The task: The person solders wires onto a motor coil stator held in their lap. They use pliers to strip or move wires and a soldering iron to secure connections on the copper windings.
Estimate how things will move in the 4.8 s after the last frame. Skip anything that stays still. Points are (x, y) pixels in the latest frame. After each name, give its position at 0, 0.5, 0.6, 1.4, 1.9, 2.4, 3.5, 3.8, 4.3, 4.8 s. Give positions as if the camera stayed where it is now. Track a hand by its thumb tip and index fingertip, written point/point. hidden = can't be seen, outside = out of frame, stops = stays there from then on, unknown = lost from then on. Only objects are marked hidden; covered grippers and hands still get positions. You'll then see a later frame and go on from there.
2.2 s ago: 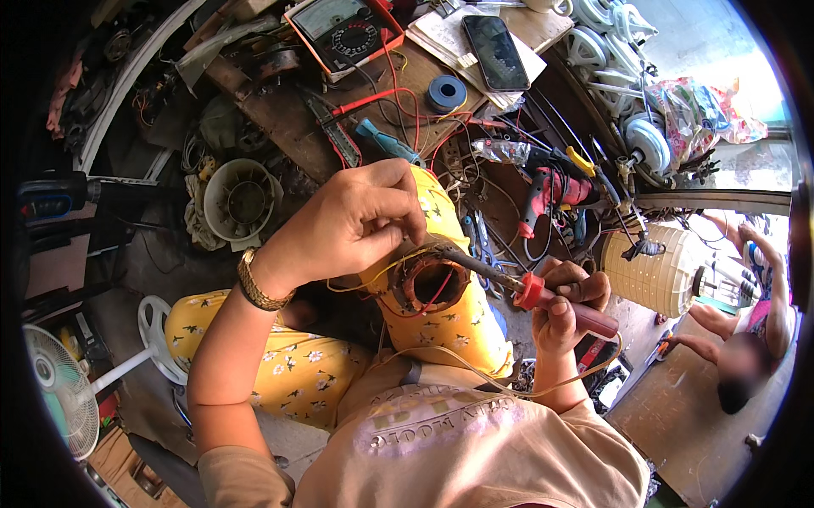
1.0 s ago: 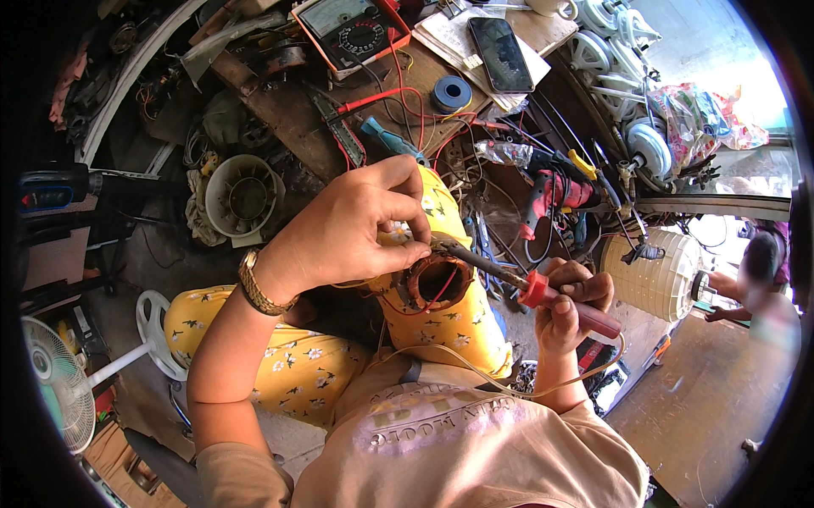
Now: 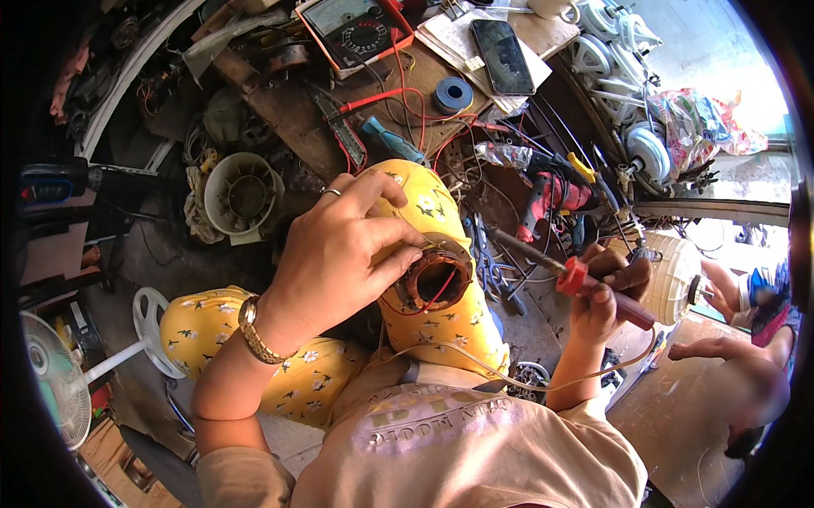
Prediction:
red-handled soldering iron: (574, 276) (547, 287) stops
left hand: (402, 253)/(403, 242) (408, 252)/(402, 247) (408, 252)/(402, 249) (411, 257)/(407, 252) (411, 256)/(408, 254) (408, 258)/(407, 254) (405, 258)/(413, 257) (403, 259)/(411, 259) (412, 251)/(409, 248) (414, 249)/(405, 245)
right hand: (600, 292)/(613, 277) (566, 310)/(590, 287) (566, 311)/(591, 287) (564, 309)/(589, 288) (566, 308)/(590, 289) (564, 307)/(592, 289) (571, 308)/(594, 287) (572, 306)/(593, 285) (566, 301)/(587, 284) (570, 300)/(586, 286)

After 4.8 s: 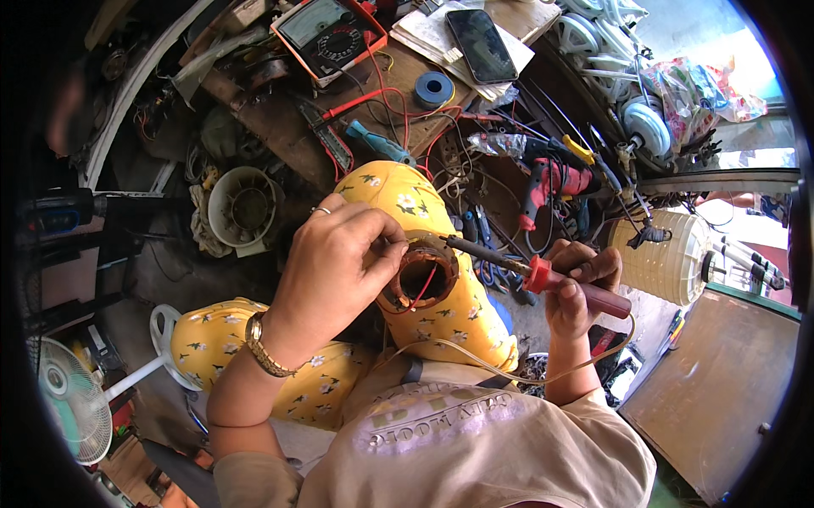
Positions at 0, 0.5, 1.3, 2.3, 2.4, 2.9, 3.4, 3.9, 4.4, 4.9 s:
red-handled soldering iron: (538, 276) (540, 275) (519, 258) (583, 241) (584, 243) (582, 257) (552, 290) (542, 293) stops
thin yellow wire: (420, 236) (419, 236) (418, 236) (358, 277) (358, 277) (358, 277) hidden hidden hidden hidden
left hand: (397, 248)/(388, 244) (398, 260)/(390, 244) (403, 245)/(393, 244) (358, 204)/(362, 188) (375, 213)/(388, 195) (381, 208)/(375, 202) (402, 251)/(394, 239) (401, 257)/(400, 249) stops
right hand: (562, 289)/(582, 272) (567, 289)/(580, 274) (550, 256)/(553, 251) (604, 256)/(608, 258) (603, 258)/(608, 260) (605, 271)/(611, 267) (579, 302)/(592, 287) (569, 306)/(583, 290) (563, 307)/(583, 288) (562, 305)/(581, 287)

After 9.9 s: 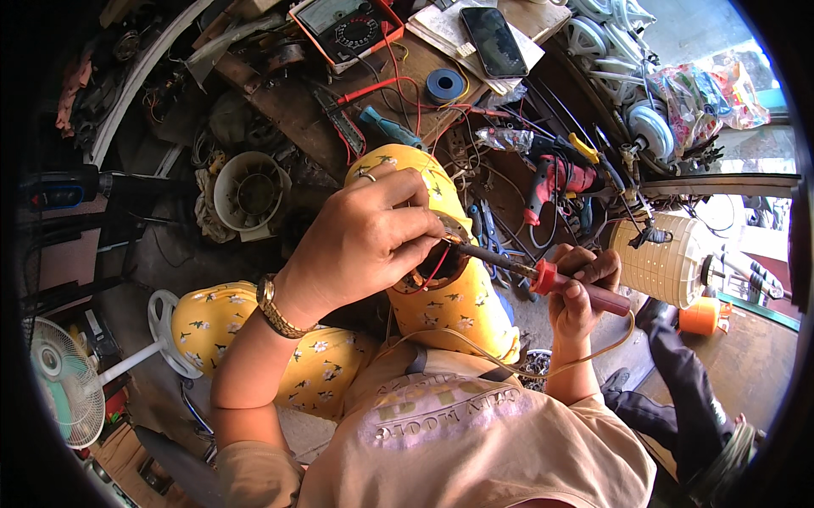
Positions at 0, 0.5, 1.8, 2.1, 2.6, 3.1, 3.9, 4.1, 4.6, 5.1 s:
thin red wire: (432, 273) (432, 273) (443, 256) (446, 256) stops
left hand: (430, 238)/(434, 230) (431, 235)/(432, 229) (432, 266)/(425, 264) stops

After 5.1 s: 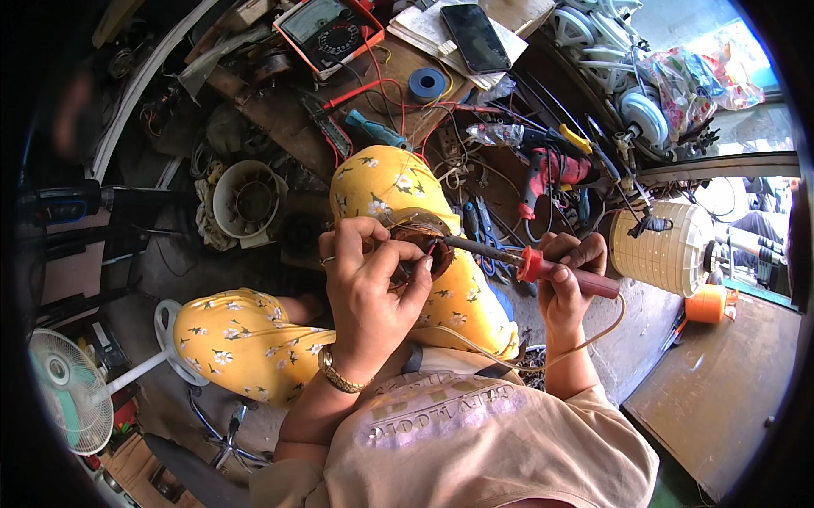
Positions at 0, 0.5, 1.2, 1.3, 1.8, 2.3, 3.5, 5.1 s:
red-handled soldering iron: (530, 264) (575, 233) (599, 215) (598, 213) (586, 212) (568, 217) (538, 216) (424, 165)
copper-wound motor stator: (421, 245) (421, 245) (421, 245) (421, 245) (421, 245) (421, 245) (421, 245) (406, 269)
thin red wire: (430, 250) (429, 255) (397, 300) (397, 300) (397, 300) (397, 300) (397, 300) (404, 284)
left hand: (422, 263)/(411, 262) (420, 266)/(409, 261) (348, 269)/(342, 264) (361, 274)/(352, 271) (365, 280)/(357, 280) (365, 288)/(357, 276) (352, 297)/(345, 289) (392, 264)/(388, 254)
right hand: (557, 273)/(569, 260) (602, 241)/(603, 243) (618, 223)/(614, 228) (617, 222)/(614, 226) (604, 220)/(604, 226) (587, 225)/(589, 230) (561, 222)/(566, 225) (413, 245)/(424, 230)

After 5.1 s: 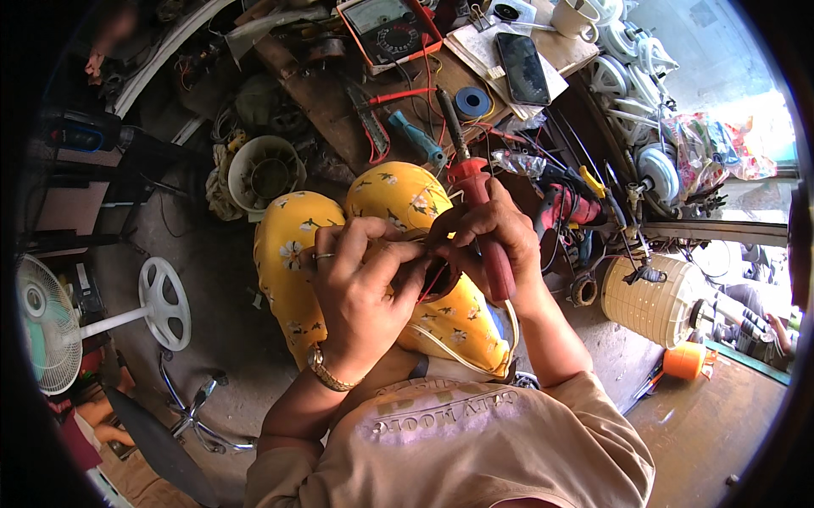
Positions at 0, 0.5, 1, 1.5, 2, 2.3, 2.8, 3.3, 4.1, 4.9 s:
red-handled soldering iron: (469, 178) (473, 181) (515, 183) (506, 190) (524, 176) (518, 190) (557, 194) (606, 211) (546, 288) (537, 297)
copper-wound motor stator: (431, 272) (433, 272) (429, 267) (432, 273) (450, 253) (446, 265) (425, 268) stops
left hand: (415, 264)/(417, 254) (419, 263)/(418, 250) (402, 252)/(400, 238) (432, 260)/(423, 250) (441, 252)/(427, 242) (446, 258)/(428, 242) (390, 233)/(391, 220) (424, 227)/(426, 218) (402, 232)/(398, 219) (396, 242)/(387, 233)
right hand: (442, 250)/(458, 238) (444, 253)/(466, 238) (462, 248)/(499, 236) (453, 242)/(486, 240) (485, 222)/(513, 223) (477, 229)/(503, 230) (539, 269)/(556, 215) (631, 256)/(612, 215) (586, 315)/(583, 290) (576, 323)/(571, 301)

